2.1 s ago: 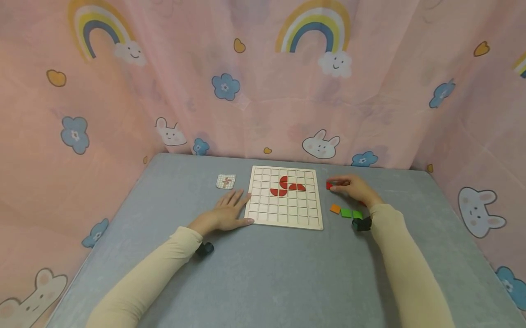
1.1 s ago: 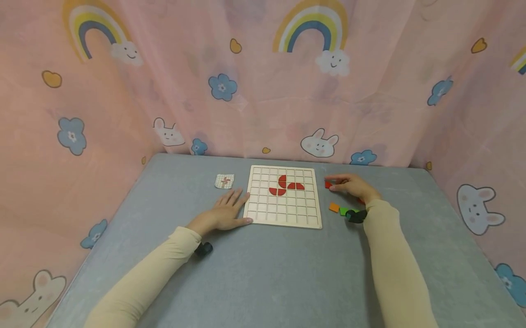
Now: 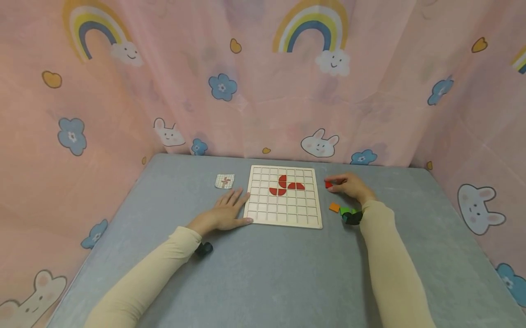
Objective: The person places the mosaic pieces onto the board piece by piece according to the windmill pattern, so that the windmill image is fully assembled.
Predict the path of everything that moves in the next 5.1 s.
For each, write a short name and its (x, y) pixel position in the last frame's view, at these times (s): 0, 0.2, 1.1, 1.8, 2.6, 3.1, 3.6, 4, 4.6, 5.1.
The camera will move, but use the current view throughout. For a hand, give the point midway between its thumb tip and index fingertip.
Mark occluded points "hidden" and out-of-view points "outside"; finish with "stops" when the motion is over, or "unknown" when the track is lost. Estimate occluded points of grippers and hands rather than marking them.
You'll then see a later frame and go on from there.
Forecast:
red quarter-circle mosaic piece: (329, 184) (328, 185) (328, 184) (311, 183) (292, 191) stops
right hand: (334, 184) (333, 184) (333, 184) (316, 182) (296, 190) stops

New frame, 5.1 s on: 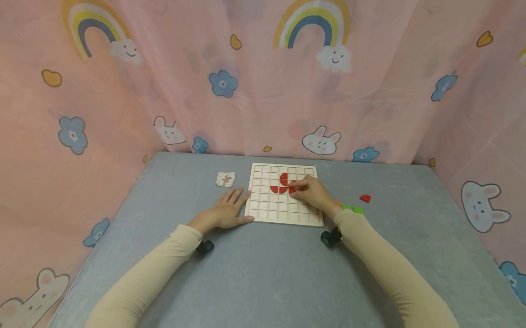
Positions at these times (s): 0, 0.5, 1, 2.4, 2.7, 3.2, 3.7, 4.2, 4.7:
right hand: (297, 189) (301, 182) (344, 165) (370, 197) (371, 197) (370, 200) (371, 199) (375, 199) (371, 205)

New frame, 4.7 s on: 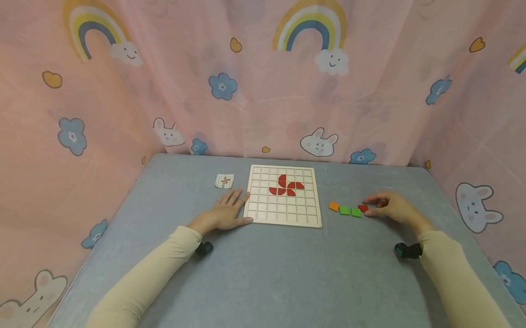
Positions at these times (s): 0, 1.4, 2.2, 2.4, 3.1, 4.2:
red quarter-circle mosaic piece: (363, 208) (362, 206) (366, 204) (366, 204) (342, 197) (293, 199)
right hand: (369, 206) (369, 204) (370, 210) (369, 209) (347, 200) (300, 202)

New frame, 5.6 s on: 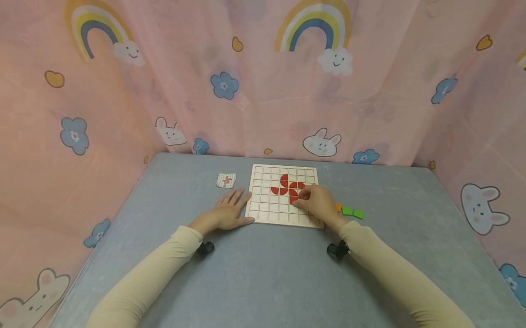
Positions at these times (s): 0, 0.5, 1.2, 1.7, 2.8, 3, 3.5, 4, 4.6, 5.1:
green square mosaic piece: (348, 210) (348, 210) (348, 210) (348, 210) (347, 210) (347, 210) (347, 210) (347, 209) (344, 206) (320, 204)
right hand: (303, 201) (304, 200) (334, 188) (356, 204) (355, 211) (354, 210) (354, 210) (355, 209) (351, 206) (329, 203)

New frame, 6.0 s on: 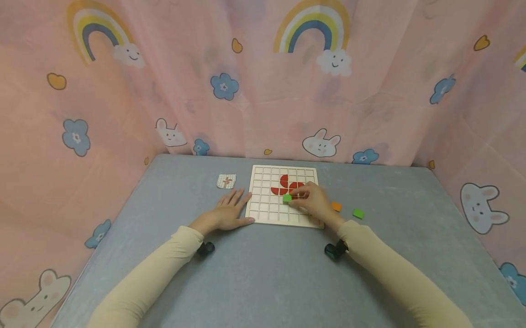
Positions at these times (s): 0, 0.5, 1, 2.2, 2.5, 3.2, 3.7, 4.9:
right hand: (297, 198) (293, 199) (293, 198) (293, 200) (293, 200) (295, 198) (311, 193) (347, 206)

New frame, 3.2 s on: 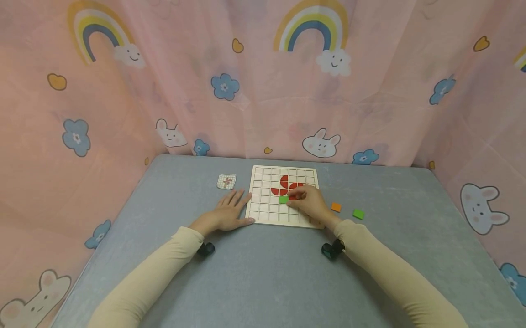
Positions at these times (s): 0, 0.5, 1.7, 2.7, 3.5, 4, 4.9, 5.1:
right hand: (295, 199) (311, 193) (347, 207) stops

